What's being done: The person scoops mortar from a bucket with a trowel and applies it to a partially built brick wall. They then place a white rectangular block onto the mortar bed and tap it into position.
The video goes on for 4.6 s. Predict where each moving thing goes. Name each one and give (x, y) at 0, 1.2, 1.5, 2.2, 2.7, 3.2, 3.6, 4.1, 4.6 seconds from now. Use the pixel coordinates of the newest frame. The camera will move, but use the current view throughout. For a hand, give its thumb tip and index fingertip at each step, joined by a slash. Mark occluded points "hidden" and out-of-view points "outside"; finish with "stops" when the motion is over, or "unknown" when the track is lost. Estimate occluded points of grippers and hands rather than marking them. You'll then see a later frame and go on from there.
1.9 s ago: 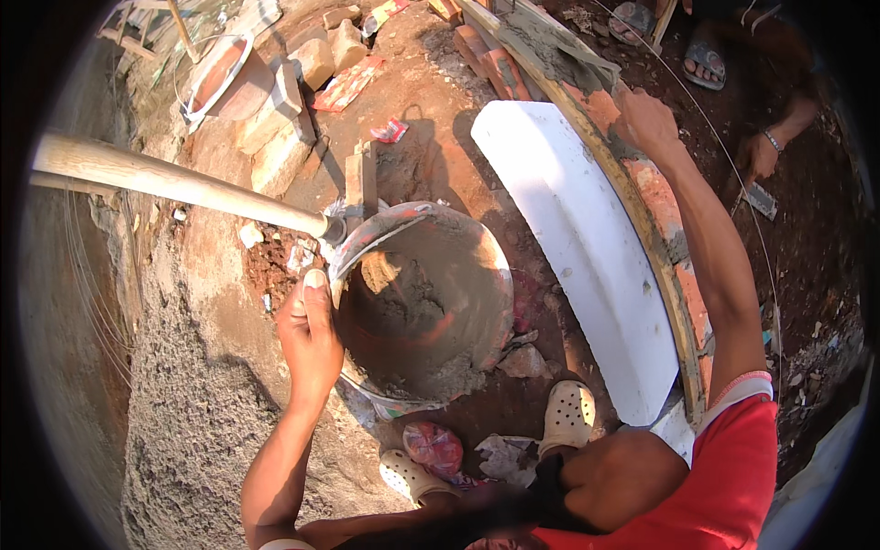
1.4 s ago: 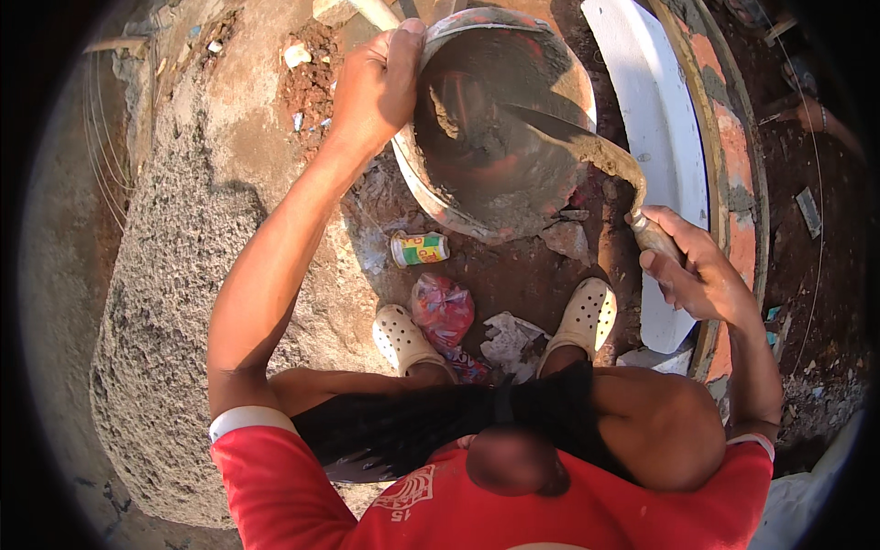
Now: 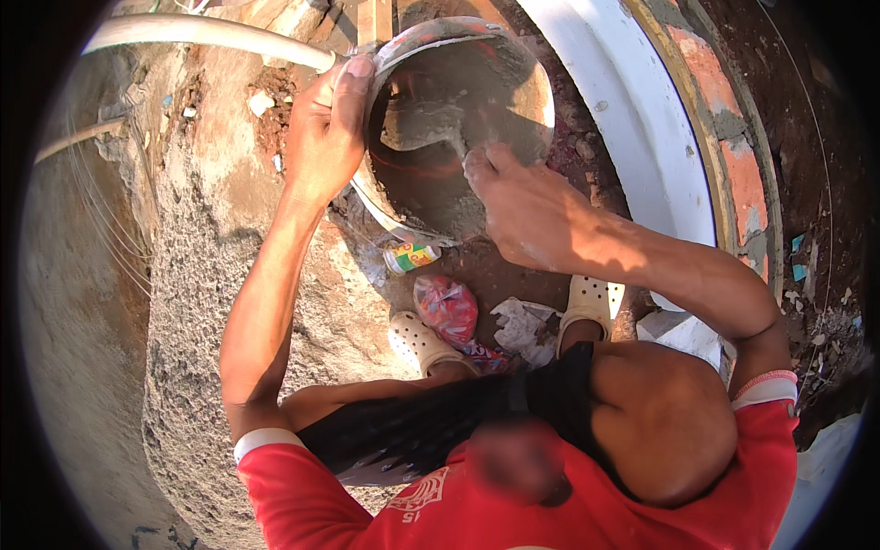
mortar-stained plastic bucket: (451, 132) (461, 130) (466, 129) (471, 132) (483, 131) (495, 133) (505, 140) (492, 153) (456, 139)
wooden-handled trowel: (451, 135) (476, 161) (488, 122) (522, 164) (527, 101) (542, 103) (533, 110) (522, 171) (496, 191)
left hand: (361, 66)/(379, 99) (377, 46)/(388, 78) (384, 40)/(391, 76) (396, 43)/(402, 88) (412, 48)/(417, 96) (430, 52)/(429, 95) (438, 65)/(433, 104) (420, 84)/(433, 107) (349, 70)/(382, 93)
right hand: (514, 210)/(488, 169) (548, 212)/(519, 165) (554, 197)/(531, 146) (561, 211)/(553, 175) (565, 202)/(559, 154) (593, 165)/(582, 133) (578, 169)/(586, 159) (552, 195)/(568, 187) (554, 198)/(534, 232)

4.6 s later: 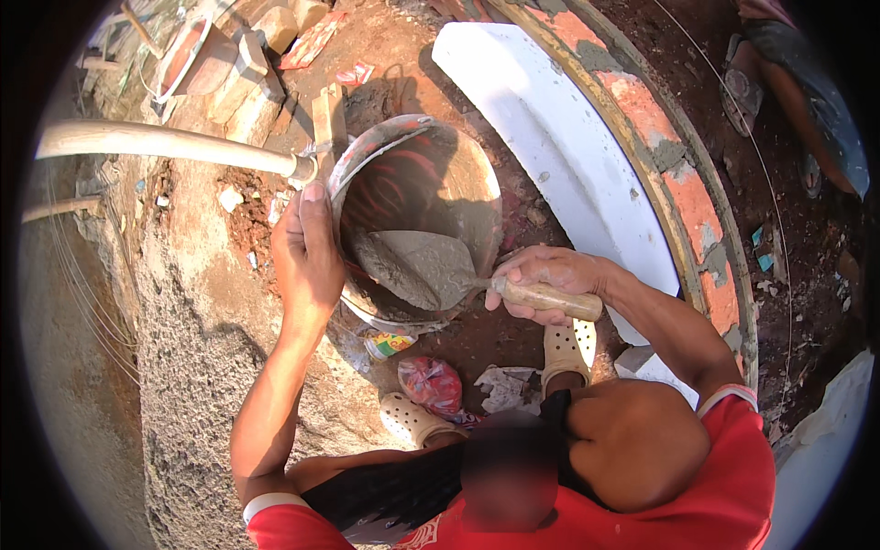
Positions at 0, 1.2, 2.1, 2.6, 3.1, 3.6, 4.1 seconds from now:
mortar-stained plastic bucket: (417, 224) (431, 223) (389, 40) outside stops
wooden-handled trowel: (458, 278) (590, 26) (647, 166) (641, 224) (643, 308) (739, 404) (644, 332)
left hand: (312, 188)/(344, 204) (318, 200)/(336, 227) (227, 66)/(262, 54) (490, 115)/(488, 114) (440, 124)/(440, 120) (476, 144)/(470, 139) (417, 203)/(413, 190)
right hand: (511, 276)/(498, 308) (602, 58)/(611, 46) (639, 227)/(643, 201) (626, 301)/(630, 270) (624, 375)/(647, 327) (592, 522)/(661, 408) (629, 383)/(616, 354)

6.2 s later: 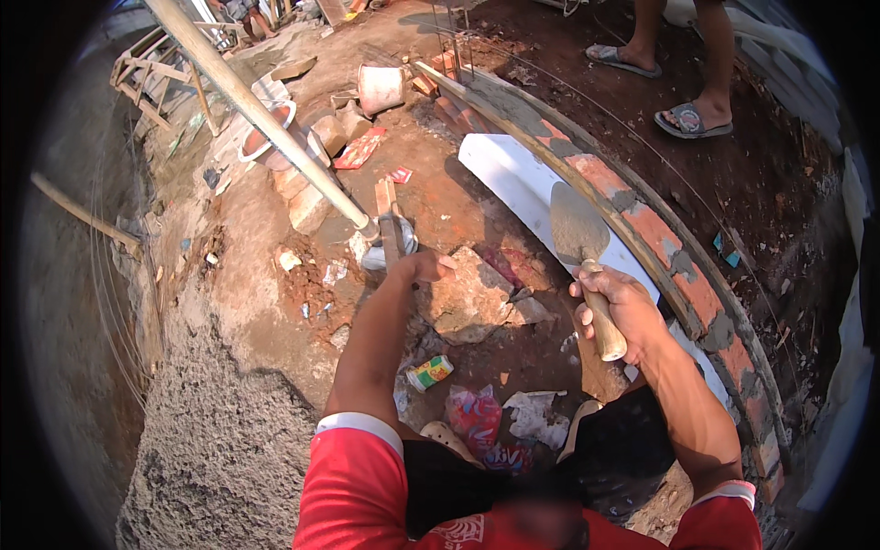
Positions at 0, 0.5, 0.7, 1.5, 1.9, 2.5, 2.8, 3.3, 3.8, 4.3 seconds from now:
left hand: (455, 278)/(456, 270) (461, 276)/(455, 266) (456, 274)/(457, 266) (456, 274)/(457, 265) (462, 273)/(455, 265) (460, 276)/(457, 267) (459, 274)/(460, 264) (446, 256)/(446, 252) (444, 253)/(445, 253) (456, 246)/(446, 245)
right hand: (584, 277)/(577, 278) (586, 272)/(576, 272) (585, 272)/(575, 271) (585, 271)/(575, 271) (586, 270)/(575, 271) (587, 273)/(575, 271) (585, 273)/(576, 272) (565, 270)/(559, 277) (578, 272)/(571, 271) (585, 271)/(574, 268)

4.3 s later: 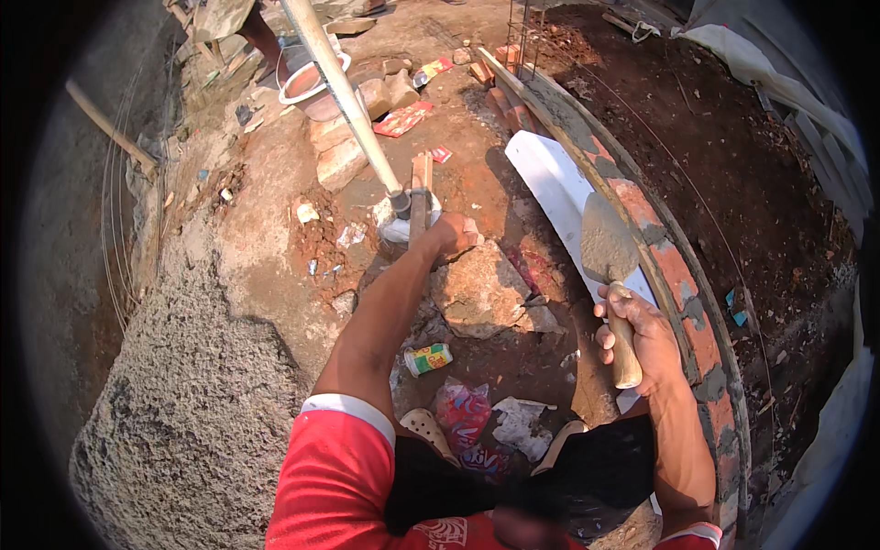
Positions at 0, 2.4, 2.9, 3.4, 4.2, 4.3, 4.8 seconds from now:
wooden-handled trowel: (612, 268) (596, 273) (594, 264) stops
right hand: (616, 299)/(603, 293) (613, 291)/(596, 285) (618, 290)/(601, 282) (616, 285)/(604, 272) (607, 289)/(590, 283) (605, 287)/(587, 283) (612, 279)/(596, 276)

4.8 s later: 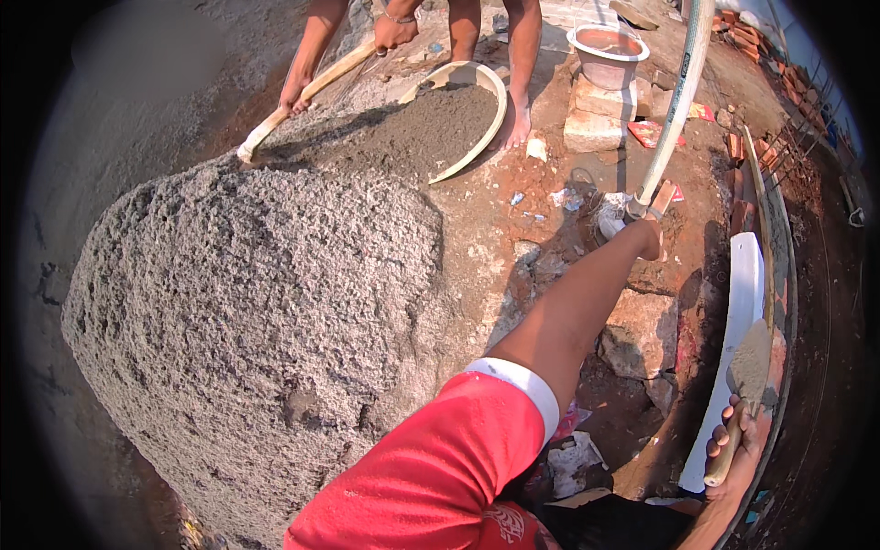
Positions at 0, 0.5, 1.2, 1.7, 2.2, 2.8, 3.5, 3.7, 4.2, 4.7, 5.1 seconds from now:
left hand: (661, 259)/(651, 248) (666, 261)/(656, 250) (665, 263)/(655, 248) (652, 257)/(642, 247) (642, 249)/(636, 249) (644, 249)/(639, 248) (645, 243)/(635, 239) (647, 246)/(638, 243) (647, 249)/(639, 246) (641, 258)/(634, 252) (633, 265)/(628, 255)
right hand: (748, 410)/(738, 398) (749, 410)/(741, 395) (747, 407)/(738, 395) (739, 411)/(728, 400) (731, 408)/(724, 398) (729, 397)/(721, 390) (730, 392)/(712, 388) (731, 391)/(716, 389) (732, 390)/(718, 384) (736, 400)/(726, 395) (735, 408)/(727, 399)

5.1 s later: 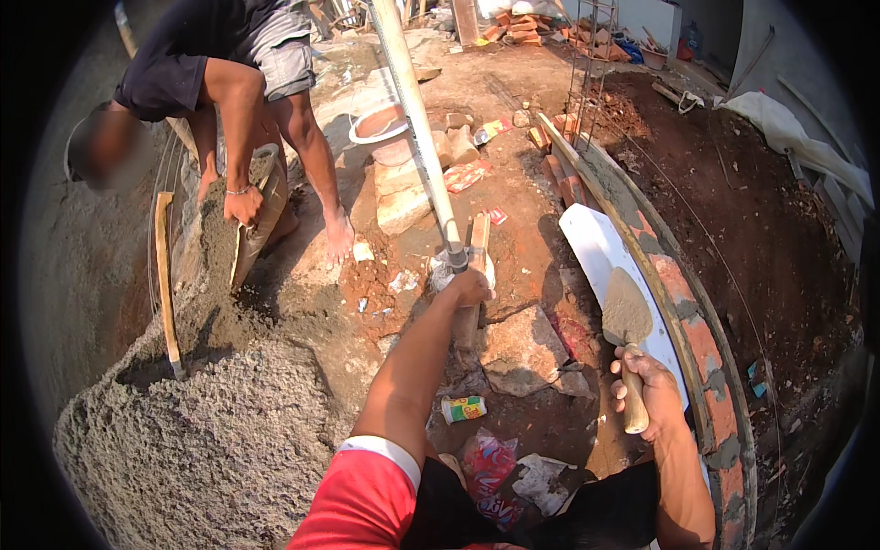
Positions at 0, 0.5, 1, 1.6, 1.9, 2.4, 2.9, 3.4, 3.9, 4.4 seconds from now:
wooden-handled trowel: (628, 330) (624, 332) (624, 316) (615, 322) (614, 324) (611, 326) (614, 331) (607, 340) (610, 341) (602, 339)
left hand: (490, 299)/(482, 294) (512, 286)/(505, 282) (572, 268)/(566, 273) (439, 157)/(417, 141) (439, 156)/(425, 145) (438, 155)/(424, 144) (448, 143)/(451, 142) (442, 132)/(435, 137) (455, 143)/(453, 139) (456, 144)/(453, 149)
right hand: (630, 358)/(621, 355) (625, 358)/(618, 355) (618, 361)/(616, 343) (613, 361)/(609, 348) (616, 367)/(610, 348) (613, 366)/(608, 349) (617, 375)/(610, 357) (617, 382)/(609, 369) (621, 379)/(616, 365) (614, 374)/(611, 361)

